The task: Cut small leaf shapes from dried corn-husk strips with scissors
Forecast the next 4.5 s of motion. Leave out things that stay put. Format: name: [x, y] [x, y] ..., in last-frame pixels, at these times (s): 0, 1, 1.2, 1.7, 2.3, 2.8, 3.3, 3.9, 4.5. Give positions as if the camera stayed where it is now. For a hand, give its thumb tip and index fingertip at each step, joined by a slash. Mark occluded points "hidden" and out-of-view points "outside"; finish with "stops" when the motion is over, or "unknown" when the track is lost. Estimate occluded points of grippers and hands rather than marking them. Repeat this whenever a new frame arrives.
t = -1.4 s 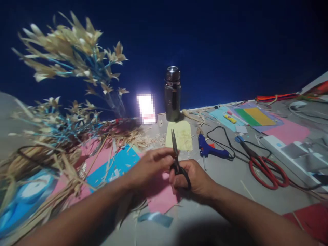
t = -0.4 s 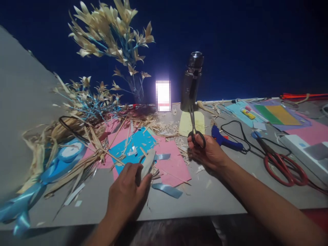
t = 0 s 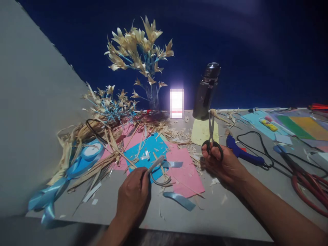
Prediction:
small black scissors: [212, 140] [208, 163] [228, 140] [263, 147] [239, 183] [234, 187] stops
wide dried corn-husk strip: [155, 165] [194, 167] [189, 156] [180, 144] [185, 148] [203, 175] [200, 178] [199, 171] hidden
left hand: [147, 173]/[150, 173] [189, 166]/[188, 175] [187, 155]/[182, 160] [182, 148]/[173, 147] [190, 152]/[180, 153] [198, 171]/[192, 179] [194, 174]/[193, 185] [190, 164]/[190, 163] [193, 166]/[190, 175]
right hand: [209, 148]/[204, 149] [198, 169]/[201, 165] [207, 147]/[213, 147] [235, 161]/[241, 157] [241, 197]/[241, 193] [226, 168]/[223, 170] [210, 152]/[205, 150] [204, 157]/[200, 156] [198, 167]/[196, 169]

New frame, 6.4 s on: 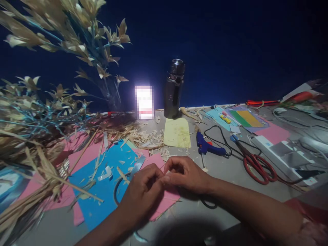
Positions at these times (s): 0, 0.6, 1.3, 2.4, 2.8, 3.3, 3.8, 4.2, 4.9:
small black scissors: [208, 203] [208, 203] [208, 203] [208, 203] [208, 203] [200, 189] [212, 190] [223, 153] [166, 168]
small corn-husk piece: [165, 175] [169, 177] [166, 181] [168, 182] [168, 179] [159, 165] [161, 165] [171, 171] [157, 150]
left hand: [165, 174]/[161, 187] [171, 179]/[161, 189] [167, 181]/[161, 188] [169, 183]/[162, 188] [169, 182]/[163, 188] [162, 168]/[155, 172] [164, 167]/[159, 175] [173, 174]/[167, 180] [159, 146]/[154, 153]
right hand: [164, 180]/[167, 177] [165, 185]/[168, 177] [169, 178]/[169, 171] [171, 179]/[170, 173] [169, 184]/[169, 172] [212, 191]/[213, 186] [223, 196]/[221, 196] [224, 163]/[218, 161] [157, 188]/[165, 190]

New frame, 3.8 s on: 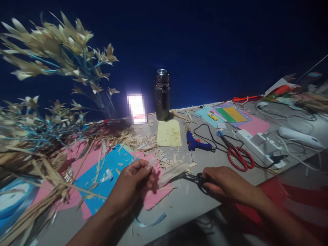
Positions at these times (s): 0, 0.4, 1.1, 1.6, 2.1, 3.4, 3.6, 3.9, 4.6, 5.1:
small black scissors: [197, 180] [204, 149] [157, 167] [156, 170] [156, 173] [163, 157] [168, 156] [157, 172] [159, 183] [158, 183]
small corn-husk piece: [152, 163] [161, 168] [147, 151] [147, 151] [143, 152] [148, 176] [146, 167] [139, 162] stops
left hand: [154, 165]/[150, 172] [162, 170]/[159, 175] [148, 148]/[146, 154] [148, 150]/[145, 156] [145, 151]/[142, 156] [147, 171]/[143, 176] [145, 164]/[146, 167] [140, 158]/[138, 163] stops
right hand: [207, 184]/[206, 184] [206, 157]/[203, 156] [149, 182]/[157, 183] [152, 185]/[157, 185] [150, 190]/[157, 189] [147, 174]/[153, 167] [149, 166]/[156, 163] [153, 192]/[152, 188] [158, 204]/[161, 203] [157, 205]/[167, 199]

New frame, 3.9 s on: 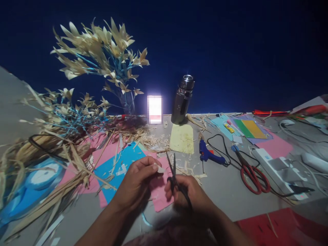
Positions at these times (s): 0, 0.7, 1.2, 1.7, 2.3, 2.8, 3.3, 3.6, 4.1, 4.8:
small black scissors: [174, 180] [173, 190] [173, 190] [173, 190] [174, 190] [185, 166] [186, 167] [186, 167] [172, 188] [179, 178]
small corn-husk piece: [159, 169] [160, 168] [160, 168] [159, 168] [159, 168] [166, 175] [165, 173] [165, 170] [160, 171] [162, 176]
left hand: [161, 165]/[158, 169] [161, 164]/[157, 169] [162, 164]/[157, 168] [163, 165]/[156, 168] [161, 166]/[155, 170] [163, 169]/[163, 175] [167, 172]/[163, 175] [170, 171]/[166, 172] [162, 170]/[160, 173] [164, 176]/[161, 183]
right hand: [169, 199]/[167, 194] [172, 212]/[175, 211] [170, 211]/[180, 208] [170, 211]/[180, 208] [170, 207]/[182, 208] [169, 178]/[172, 172] [167, 176]/[172, 170] [166, 175]/[172, 170] [169, 208]/[170, 210] [167, 195]/[172, 195]

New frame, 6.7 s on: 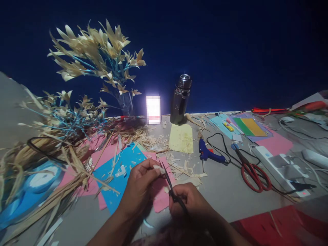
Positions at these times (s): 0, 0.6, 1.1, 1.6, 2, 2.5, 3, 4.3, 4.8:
small black scissors: [172, 191] [176, 193] [177, 194] [178, 195] [179, 195] [199, 170] [192, 174] [199, 153] [183, 138]
small corn-husk piece: [159, 170] [162, 175] [163, 180] [163, 181] [164, 180] [171, 176] [177, 185] hidden hidden
left hand: [163, 170]/[160, 173] [166, 176]/[160, 178] [166, 181]/[160, 183] [166, 184]/[160, 184] [165, 183]/[158, 183] [173, 177]/[168, 177] [177, 180]/[174, 184] unknown
right hand: [170, 214]/[174, 211] [176, 216]/[184, 213] [177, 215]/[188, 212] [180, 217]/[191, 211] [180, 215]/[193, 209] [184, 185]/[183, 177] [175, 187]/[179, 180] [187, 163]/[191, 160] [178, 142]/[181, 144]

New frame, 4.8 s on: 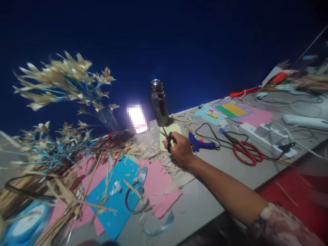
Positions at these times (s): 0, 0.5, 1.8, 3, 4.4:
small black scissors: [169, 138] [168, 141] [161, 159] [158, 166] [158, 178]
wide dried corn-husk strip: [180, 180] [180, 180] [157, 182] [140, 169] [135, 188]
right hand: [165, 143]/[169, 144] [166, 145]/[169, 145] [161, 169]/[157, 166] [156, 182]/[164, 178] [156, 194]/[166, 187]

